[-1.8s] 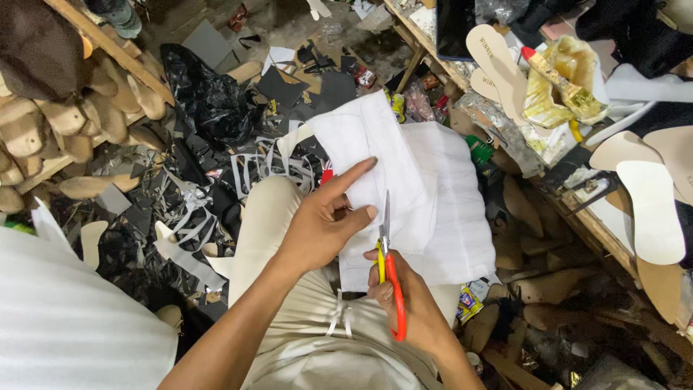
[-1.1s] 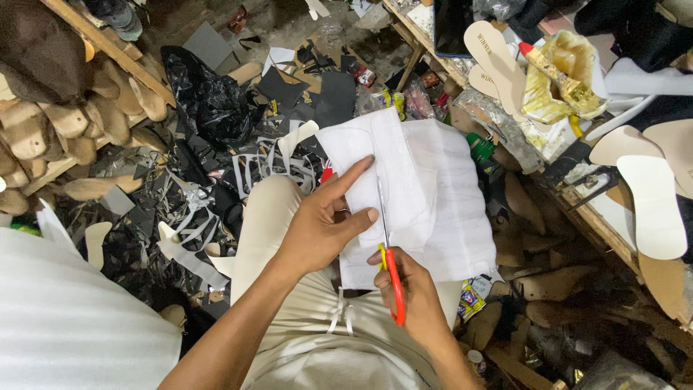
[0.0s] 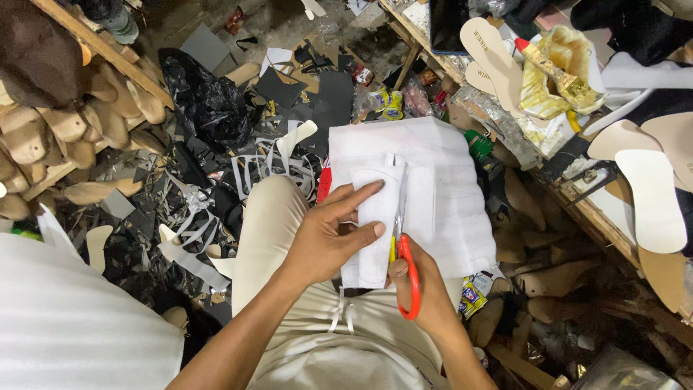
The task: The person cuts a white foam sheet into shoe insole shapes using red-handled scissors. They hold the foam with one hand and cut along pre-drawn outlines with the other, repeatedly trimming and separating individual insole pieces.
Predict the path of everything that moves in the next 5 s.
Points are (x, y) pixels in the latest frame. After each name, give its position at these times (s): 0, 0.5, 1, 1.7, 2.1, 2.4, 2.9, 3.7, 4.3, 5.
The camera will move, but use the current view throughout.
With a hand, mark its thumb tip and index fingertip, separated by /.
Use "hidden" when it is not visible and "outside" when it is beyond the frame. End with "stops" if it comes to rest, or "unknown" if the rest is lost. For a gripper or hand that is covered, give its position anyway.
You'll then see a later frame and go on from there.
red and yellow handled scissors: (401, 241) (405, 238) (392, 241) (394, 228) (398, 239) (402, 250) (393, 247) (397, 258) (404, 284) (404, 238)
white foam insole piece: (372, 220) (351, 222) (333, 196) (331, 194) (327, 170) (347, 145) (361, 158) (373, 185) (380, 219) (360, 240)
left hand: (381, 233)/(383, 186) (355, 231)/(375, 187) (356, 206)/(330, 140) (373, 203)/(365, 170) (357, 197)/(351, 161) (353, 189)/(349, 153) (363, 194)/(353, 159) (374, 209)/(350, 144) (379, 217)/(362, 161) (362, 231)/(365, 177)
right hand: (391, 256)/(390, 265) (408, 278)/(390, 255) (387, 278)/(377, 257) (382, 251)/(373, 238) (400, 281)/(386, 255) (411, 284)/(395, 266) (389, 285)/(381, 259) (391, 283)/(375, 255) (389, 277)/(375, 250) (403, 275)/(387, 255)

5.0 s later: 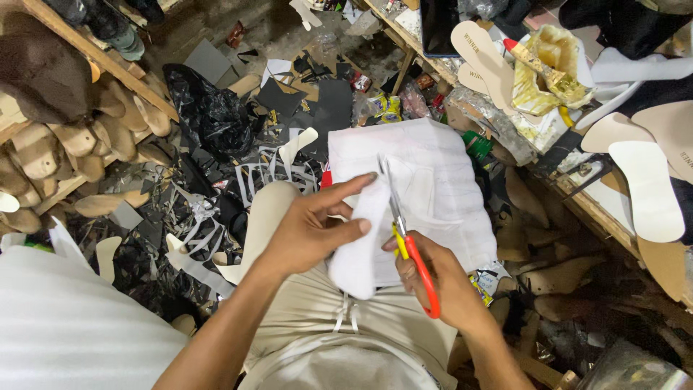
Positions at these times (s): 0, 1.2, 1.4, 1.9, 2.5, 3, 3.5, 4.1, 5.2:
red and yellow handled scissors: (404, 235) (410, 218) (416, 214) (417, 226) (388, 229) (395, 234) (439, 202) (562, 139) (415, 232)
white foam insole piece: (361, 238) (373, 193) (379, 197) (358, 191) (324, 184) (330, 149) (414, 172) (633, 69) (633, 69)
left hand: (363, 230)/(364, 177) (380, 219)/(373, 177) (381, 222)/(374, 181) (355, 214)/(363, 176) (372, 198)/(357, 164) (365, 190)/(355, 156) (390, 233)/(389, 187) (374, 219)/(372, 177) (352, 179)/(352, 137)
right hand: (404, 271)/(388, 253) (403, 237)/(385, 231) (412, 236)/(388, 224) (410, 246)/(399, 241) (375, 252)/(371, 242) (389, 261)/(383, 252) (408, 209)/(417, 204) (554, 146)/(565, 137) (398, 264)/(392, 231)

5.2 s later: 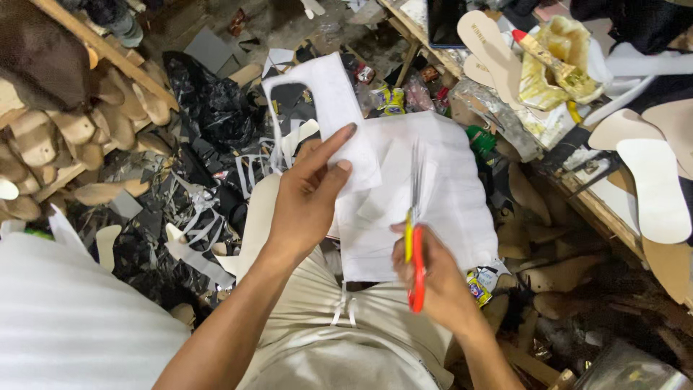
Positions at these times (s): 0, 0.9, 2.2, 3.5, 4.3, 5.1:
red and yellow handled scissors: (415, 227) (392, 243) (404, 246) (412, 247) (395, 228) (401, 235)
white foam insole piece: (339, 119) (357, 144) (374, 221) (330, 232) (325, 188) (333, 181)
left hand: (352, 173)/(352, 130) (369, 183)/(367, 135) (381, 209)/(379, 169) (342, 214)/(362, 184) (372, 189)/(348, 146) (380, 200)/(361, 150)
right hand: (397, 260)/(392, 226) (388, 274)/(378, 257) (404, 280)/(386, 239) (413, 281)/(401, 263) (385, 249)/(373, 241) (393, 258)/(376, 243)

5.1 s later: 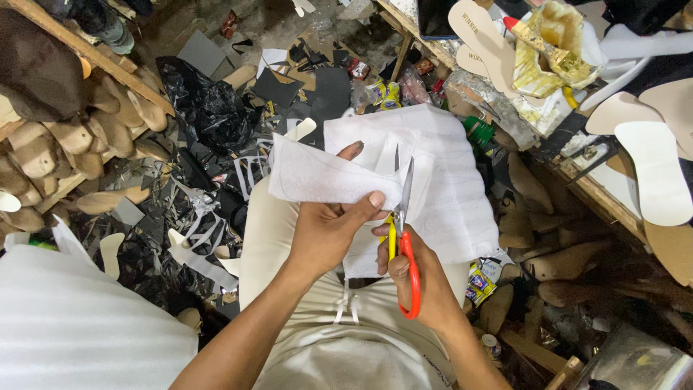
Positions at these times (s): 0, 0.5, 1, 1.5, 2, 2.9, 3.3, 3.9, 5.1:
red and yellow handled scissors: (401, 230) (401, 239) (393, 239) (395, 243) (410, 290) (409, 235) (395, 231) (397, 221) (686, 59)
white foam insole piece: (330, 179) (344, 129) (354, 151) (363, 182) (382, 212) (334, 219) (325, 175) (332, 183) (686, 45)
left hand: (378, 196)/(357, 146) (364, 184)/(345, 138) (368, 195)/(360, 148) (365, 192)/(356, 150) (374, 206)/(365, 175) (345, 202)/(346, 144) (359, 192)/(338, 148) (372, 195)/(364, 159) (381, 219)/(381, 179)
right hand: (393, 253)/(376, 239) (409, 279)/(391, 251) (394, 278)/(380, 250) (395, 279)/(380, 251) (389, 264)/(376, 246) (415, 274)/(400, 256) (392, 259)/(384, 248) (394, 253)/(383, 236) (645, 53)/(661, 61)

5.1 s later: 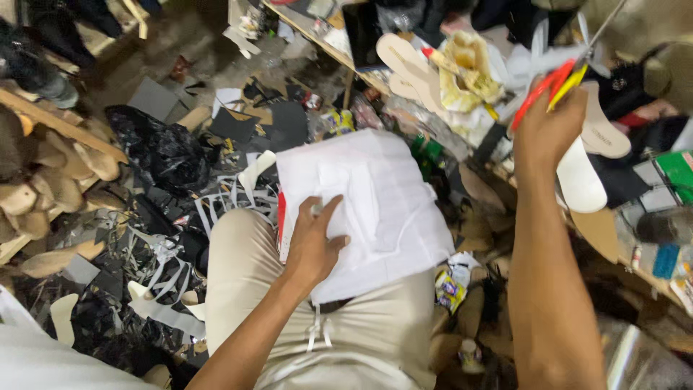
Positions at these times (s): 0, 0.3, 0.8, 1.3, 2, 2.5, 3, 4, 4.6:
red and yellow handled scissors: (570, 71) (426, 177) (432, 175) (354, 248) (351, 250) (350, 250) (362, 235) (367, 238) (351, 227)
white foam insole piece: (563, 61) (526, 65) stops
white foam piece with drawn outlines: (349, 200) (318, 177) (202, 136) (284, 148) (282, 165) (275, 186) (308, 220) (288, 210) (279, 206)
left hand: (345, 238)/(340, 200) (324, 207)/(315, 175) (245, 180)/(234, 154) (328, 203)/(310, 161) (316, 198)/(299, 156) (313, 202)/(305, 165) (340, 227)/(336, 188) (292, 202)/(293, 156) (331, 204)/(318, 175)
right hand: (539, 69)/(552, 74) (412, 186)/(418, 180) (437, 197)/(453, 178) (355, 281)/(342, 255) (349, 273)/(340, 264) (354, 269)/(337, 279) (355, 256)/(360, 266) (367, 262)/(358, 263) (344, 252)/(333, 240)

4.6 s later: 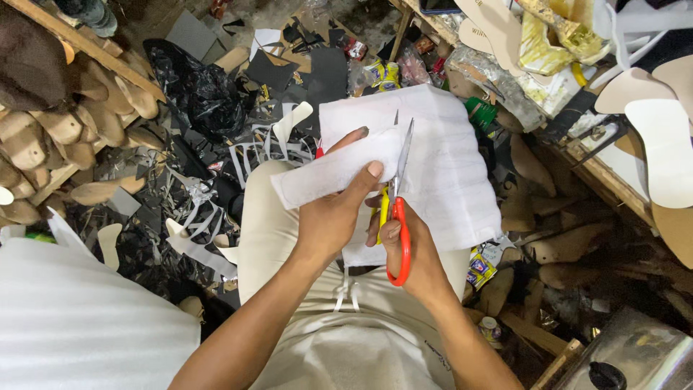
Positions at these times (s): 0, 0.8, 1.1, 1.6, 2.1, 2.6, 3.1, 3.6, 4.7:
red and yellow handled scissors: (394, 197) (401, 197) (391, 203) (405, 191) (391, 200) (390, 210) (406, 196) (398, 214) (396, 231)
white foam piece with drawn outlines: (336, 171) (339, 160) (333, 149) (361, 91) (330, 116) (320, 132) (339, 155) (333, 103) (362, 157)
left hand: (376, 169)/(363, 136) (375, 170)/(365, 130) (370, 165)/(350, 134) (389, 131)/(379, 104) (366, 146)/(353, 122) (357, 152)/(345, 132) (375, 179)/(374, 163) (348, 155)/(333, 121) (364, 175)/(360, 127)
right hand: (386, 223)/(371, 207) (397, 218)/(377, 216) (388, 226)/(366, 224) (437, 205)/(368, 217) (383, 219)/(370, 217) (391, 242)/(363, 220) (400, 222)/(379, 210) (400, 252)/(381, 230) (395, 262)/(374, 238)

